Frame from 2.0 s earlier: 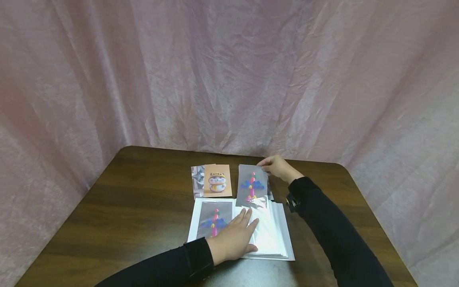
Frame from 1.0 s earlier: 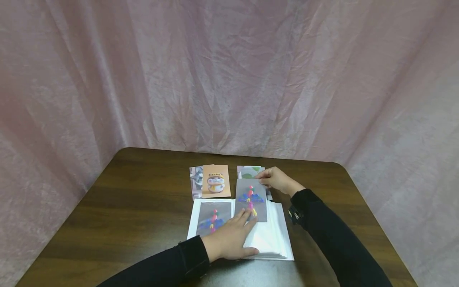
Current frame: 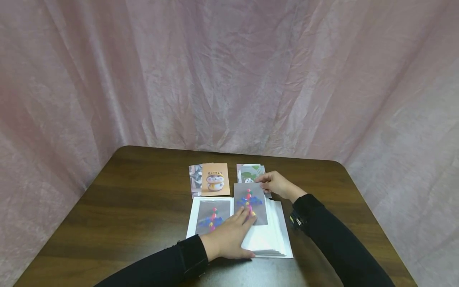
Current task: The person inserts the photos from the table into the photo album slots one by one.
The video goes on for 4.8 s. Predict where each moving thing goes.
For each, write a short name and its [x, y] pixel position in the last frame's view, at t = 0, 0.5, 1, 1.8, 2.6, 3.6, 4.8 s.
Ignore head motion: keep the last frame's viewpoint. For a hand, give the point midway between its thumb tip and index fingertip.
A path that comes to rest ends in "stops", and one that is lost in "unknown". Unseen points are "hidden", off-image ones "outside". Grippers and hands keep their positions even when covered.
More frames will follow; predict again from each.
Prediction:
gray photo of a colorful toy: [250, 204] [251, 211] [251, 211] [251, 220] [252, 224] [252, 224] hidden
right hand: [255, 183] [255, 190] [248, 189] [247, 195] [259, 189] [260, 199] [226, 208]

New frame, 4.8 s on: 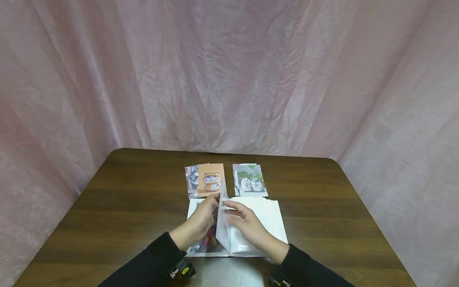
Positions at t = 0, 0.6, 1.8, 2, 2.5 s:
left hand: [220, 199] [203, 205] [186, 199] [184, 190] [193, 167]
right hand: [223, 208] [212, 231] unknown

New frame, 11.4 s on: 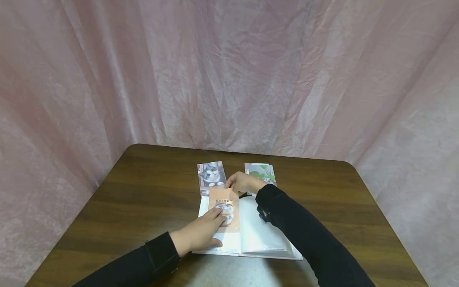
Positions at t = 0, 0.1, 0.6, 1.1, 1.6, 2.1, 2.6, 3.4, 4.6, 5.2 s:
orange cartoon hamster photo: [224, 210] [225, 212] [225, 211] [224, 217] [224, 221] stops
left hand: [223, 230] [223, 229] [222, 230] [222, 231] [223, 229] [224, 229] [236, 228] [258, 238] stops
right hand: [228, 191] [228, 192] [225, 188] [223, 192] [223, 197] [225, 196] [240, 185] [269, 171] [272, 165] [269, 173]

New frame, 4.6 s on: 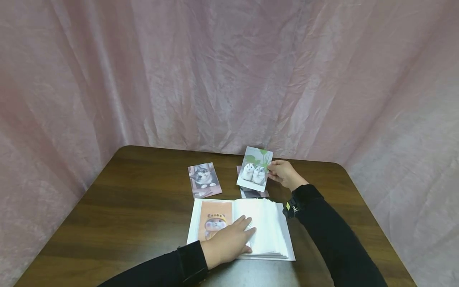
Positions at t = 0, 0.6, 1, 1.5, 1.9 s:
photo of two white animals under green leaves: [255, 169] [252, 176] [254, 177] [250, 179] [249, 177]

